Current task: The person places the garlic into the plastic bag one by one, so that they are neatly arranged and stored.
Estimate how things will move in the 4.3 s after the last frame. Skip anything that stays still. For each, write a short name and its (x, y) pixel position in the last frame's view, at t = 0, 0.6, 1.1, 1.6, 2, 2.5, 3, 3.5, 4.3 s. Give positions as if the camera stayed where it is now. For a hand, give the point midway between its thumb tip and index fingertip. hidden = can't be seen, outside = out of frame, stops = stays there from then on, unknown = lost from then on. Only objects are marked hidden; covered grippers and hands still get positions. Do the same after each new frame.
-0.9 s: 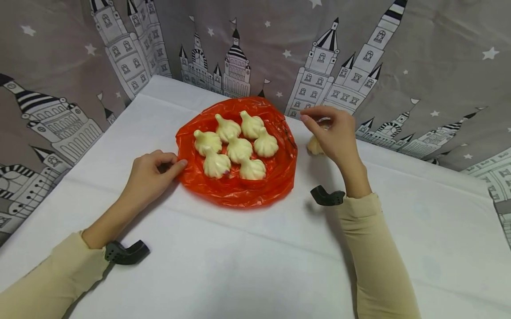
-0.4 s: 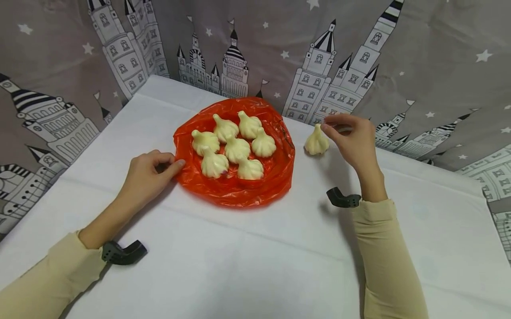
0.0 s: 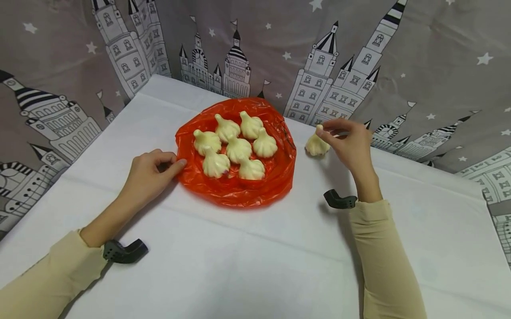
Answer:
white garlic bulb: (318, 144) (316, 145) (309, 142) (287, 149) (275, 157) (276, 163) stops
right hand: (310, 128) (308, 129) (300, 126) (278, 132) (264, 142) (262, 149) (261, 152) (259, 152) (261, 139)

